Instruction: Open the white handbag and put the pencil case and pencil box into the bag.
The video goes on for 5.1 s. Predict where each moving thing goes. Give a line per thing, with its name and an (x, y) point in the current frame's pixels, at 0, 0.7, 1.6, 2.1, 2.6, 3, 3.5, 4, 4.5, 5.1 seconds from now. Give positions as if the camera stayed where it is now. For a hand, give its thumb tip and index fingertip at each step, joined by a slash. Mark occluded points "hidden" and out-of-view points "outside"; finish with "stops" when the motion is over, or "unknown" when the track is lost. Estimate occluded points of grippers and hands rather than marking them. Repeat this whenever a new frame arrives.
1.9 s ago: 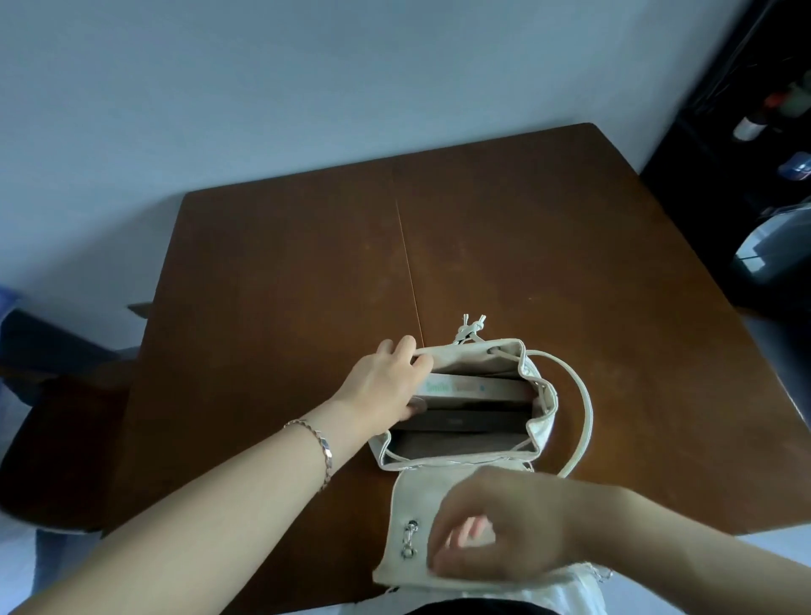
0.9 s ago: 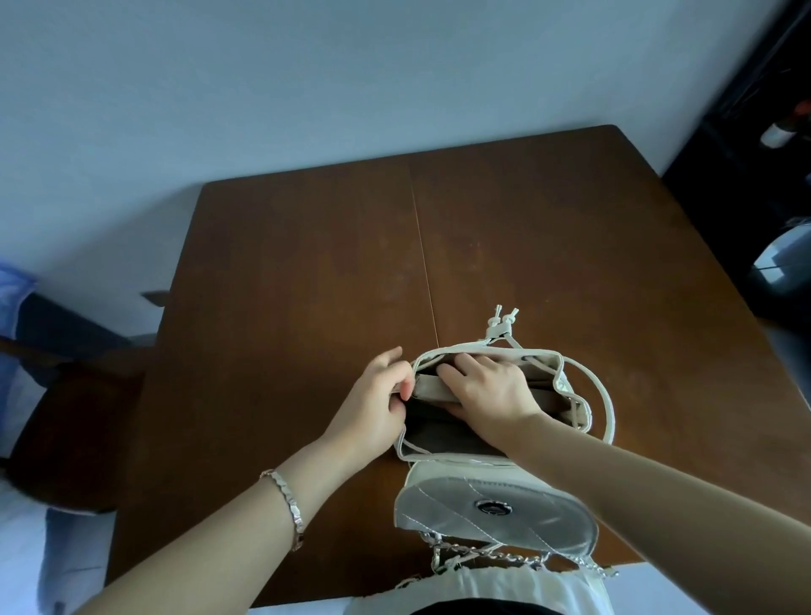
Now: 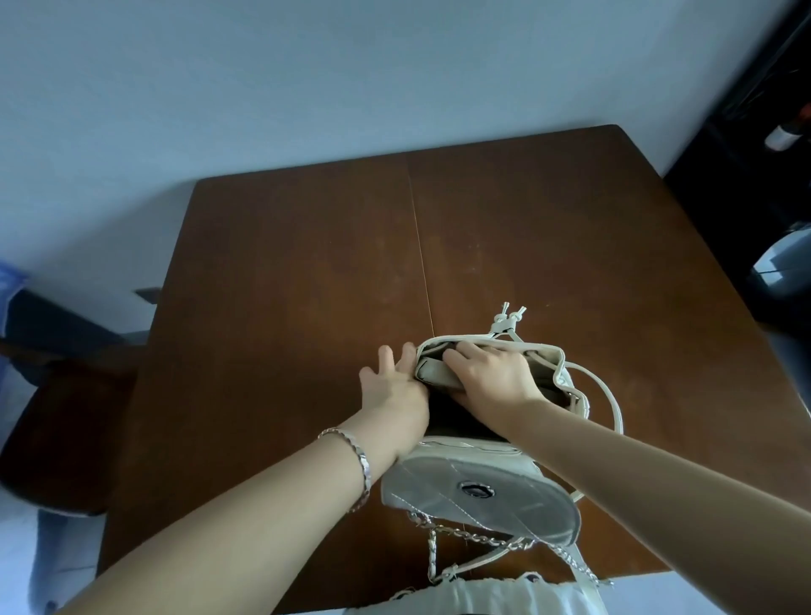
white quilted handbag: (492, 434) (494, 430) (507, 450) (499, 489) (458, 457) (449, 454) (460, 447) (471, 439) (463, 463) (463, 463)
left hand: (405, 411)/(422, 373) (399, 372)/(418, 376) (443, 385)/(474, 362) (424, 429)/(467, 416) (445, 500)/(444, 489) (428, 473)/(442, 453) unknown
right hand: (464, 413)/(458, 385) (434, 394)/(409, 371) (505, 351)/(535, 385) (515, 320)/(548, 364) (474, 360)/(510, 418) (424, 422)/(450, 473) unknown

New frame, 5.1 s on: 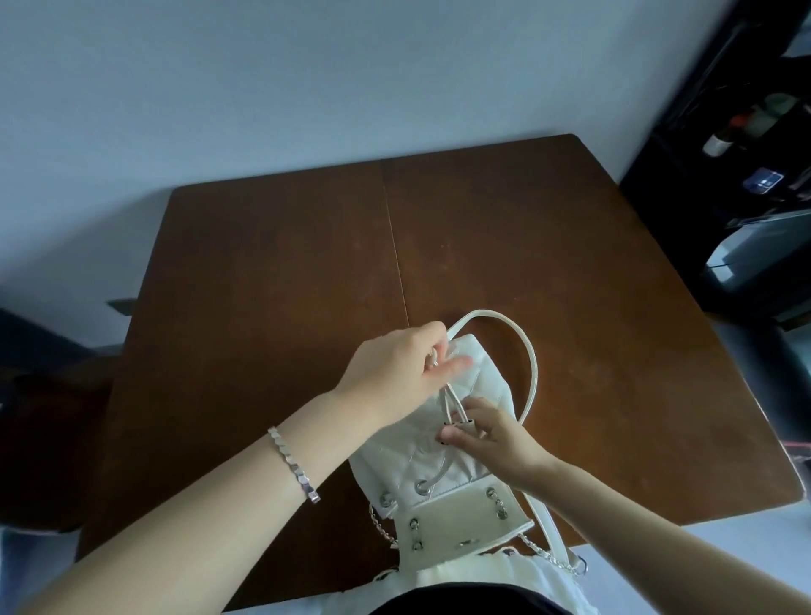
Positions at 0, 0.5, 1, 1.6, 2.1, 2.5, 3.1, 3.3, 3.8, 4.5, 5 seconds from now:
white quilted handbag: (433, 437) (429, 433) (424, 436) (429, 440) (427, 440) (426, 432) (426, 431) (424, 430) (430, 418) (437, 430) (441, 430)
left hand: (474, 353)/(443, 356) (447, 381)/(459, 418) (455, 394)/(458, 433) (397, 445)/(375, 407) (426, 460)/(439, 444) (441, 434)/(441, 441) (430, 477)/(424, 444) (430, 467)/(423, 437) (437, 418)/(437, 398) (430, 424)/(421, 404) (442, 416)/(432, 407)
right hand: (435, 431)/(442, 441) (433, 421)/(422, 442) (435, 472)/(426, 431) (444, 441)/(448, 447) (433, 536)/(440, 505) (437, 464)/(434, 443) (440, 460)/(440, 437) (439, 463)/(445, 430) (447, 411)/(447, 405) (442, 404)/(437, 399) (450, 391)/(454, 397)

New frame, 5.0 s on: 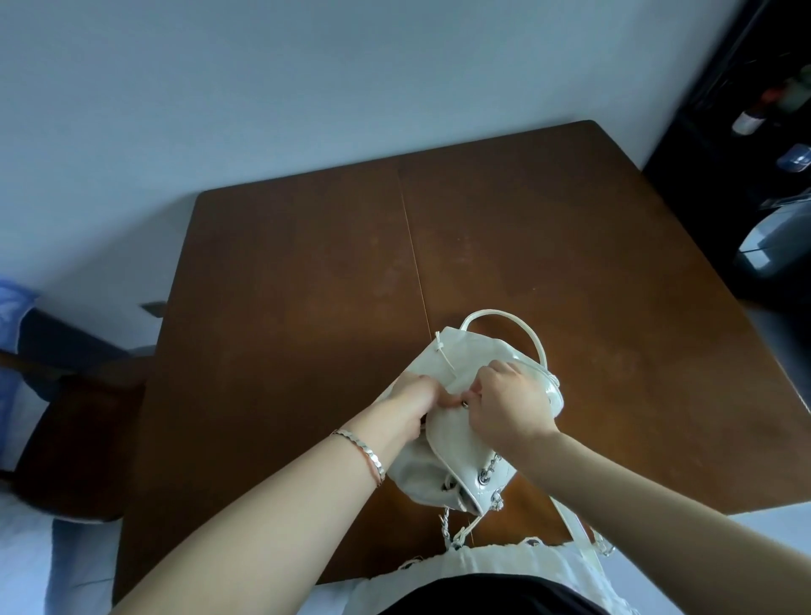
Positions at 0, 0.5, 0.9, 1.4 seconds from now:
white quilted handbag: (463, 418) (462, 423) (460, 426) (482, 297)
left hand: (463, 404)/(453, 396) (457, 405)/(439, 382) (466, 389)/(450, 367) (463, 230)/(442, 204)
right hand: (471, 379)/(475, 385) (493, 385)/(510, 365) (479, 396)/(478, 391) (482, 232)/(497, 171)

